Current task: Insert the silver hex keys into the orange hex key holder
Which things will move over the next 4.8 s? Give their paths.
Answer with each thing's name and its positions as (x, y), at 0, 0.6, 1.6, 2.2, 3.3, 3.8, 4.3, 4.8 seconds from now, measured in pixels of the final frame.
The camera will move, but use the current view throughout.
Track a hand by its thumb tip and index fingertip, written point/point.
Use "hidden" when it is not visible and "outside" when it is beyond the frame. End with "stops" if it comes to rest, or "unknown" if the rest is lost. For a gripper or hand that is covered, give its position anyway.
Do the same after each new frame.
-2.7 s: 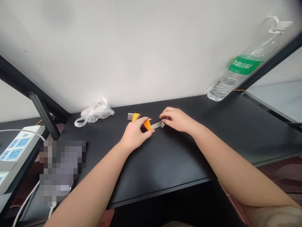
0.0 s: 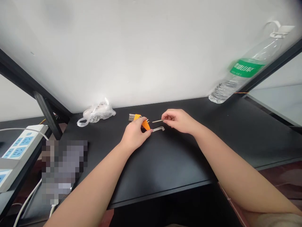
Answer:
medium silver hex key: hidden hidden (163, 126) (155, 124) hidden hidden hidden hidden
left hand: (151, 130)/(149, 121) (155, 133)/(153, 126) (152, 131)/(150, 122) stops
right hand: (166, 122)/(165, 123) (161, 126)/(156, 128) (170, 128)/(170, 127) (162, 124)/(160, 126) (164, 127)/(162, 128) (165, 129)/(165, 131) (169, 134)/(168, 134) (164, 128)/(163, 129)

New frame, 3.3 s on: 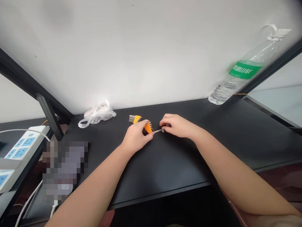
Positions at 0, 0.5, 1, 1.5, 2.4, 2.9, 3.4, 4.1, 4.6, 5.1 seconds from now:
small silver hex key: hidden hidden hidden (160, 133) (160, 133) hidden hidden (160, 130) (155, 131) (154, 131)
left hand: (153, 133)/(151, 124) (151, 132)/(150, 123) (152, 132)/(150, 124) (151, 133)/(150, 124) (152, 133)/(149, 123) (154, 136)/(152, 130) (154, 134)/(151, 129) (153, 134)/(150, 123) (153, 133)/(150, 123) (154, 135)/(153, 128)
right hand: (164, 128)/(162, 129) (165, 130)/(164, 132) (168, 135)/(167, 135) (164, 129)/(162, 130) (161, 127)/(160, 129) (159, 131)/(158, 133) (156, 132)/(155, 135) (167, 133)/(167, 134) (161, 131)/(160, 134) (159, 132)/(157, 134)

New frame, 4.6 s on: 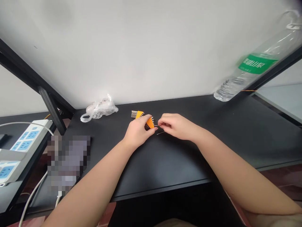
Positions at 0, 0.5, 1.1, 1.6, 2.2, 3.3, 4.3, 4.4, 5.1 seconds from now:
tiny silver hex key: (160, 133) (160, 133) (161, 134) (160, 126) (158, 127) stops
right hand: (163, 126)/(162, 130) (161, 128)/(160, 129) (168, 135)/(168, 135) (169, 130)/(163, 131) (167, 130)/(160, 131) (165, 127)/(160, 132) (164, 126)/(160, 131) (162, 127)/(159, 132) (161, 128)/(157, 132)

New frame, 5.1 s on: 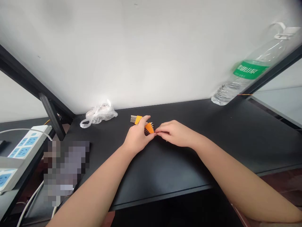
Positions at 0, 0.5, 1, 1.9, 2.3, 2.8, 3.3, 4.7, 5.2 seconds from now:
orange hex key holder: (150, 128) (151, 131) (139, 124) (149, 127) (150, 129) (149, 130) (148, 128) stops
orange holder full of hex keys: (137, 119) (137, 119) (164, 116) (169, 111) stops
bunch of large silver hex keys: hidden hidden hidden (152, 125) (154, 126) (155, 126) (154, 124) (160, 125) (161, 126)
left hand: (155, 134)/(150, 117) (149, 134)/(151, 118) (140, 129)/(142, 120) (154, 135)/(151, 128) (156, 136)/(153, 130) (154, 137)/(149, 134) (153, 135)/(147, 133) stops
right hand: (161, 133)/(157, 137) (157, 138)/(148, 128) (164, 123)/(160, 113) (153, 130)/(148, 124) (153, 128)/(154, 124) (153, 130)/(155, 126) (157, 125)/(159, 121) (164, 121)/(167, 121) (166, 122)/(166, 121)

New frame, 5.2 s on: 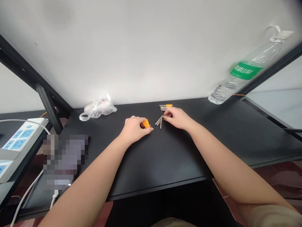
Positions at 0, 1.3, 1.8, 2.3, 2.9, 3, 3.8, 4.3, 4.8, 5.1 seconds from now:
bunch of small silver hex keys: hidden hidden hidden hidden hidden hidden hidden (156, 127) (162, 125) (163, 127)
right hand: (165, 118)/(165, 117) (167, 123)/(167, 126) (169, 126)/(169, 129) (167, 123)/(167, 126) (166, 119)/(163, 122) (167, 120)/(164, 122) (164, 124)/(161, 121) (158, 126)/(161, 131) (166, 123)/(170, 127) (166, 126)/(172, 130)

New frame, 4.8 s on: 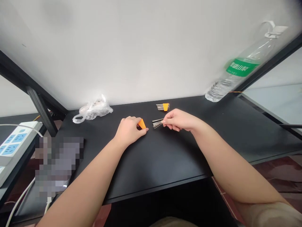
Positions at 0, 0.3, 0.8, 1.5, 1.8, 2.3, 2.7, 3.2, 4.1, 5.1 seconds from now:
large silver hex key: hidden hidden hidden hidden hidden hidden (158, 122) (162, 119) (154, 115) hidden
left hand: (147, 129)/(139, 129) (148, 129)/(140, 130) (148, 129)/(141, 129) (148, 129)/(141, 130) (148, 129)/(141, 129) (148, 129)/(142, 129) (147, 129)/(141, 129) (148, 129)/(141, 129) (150, 128)/(147, 120) (150, 129)/(147, 120)
right hand: (162, 122)/(166, 127) (162, 126)/(169, 130) (165, 128)/(161, 120) (164, 126)/(162, 122) (165, 127)/(159, 125) (166, 121)/(164, 120) (167, 123)/(166, 123) (169, 121)/(170, 120) (162, 115)/(163, 116) (167, 124)/(166, 124)

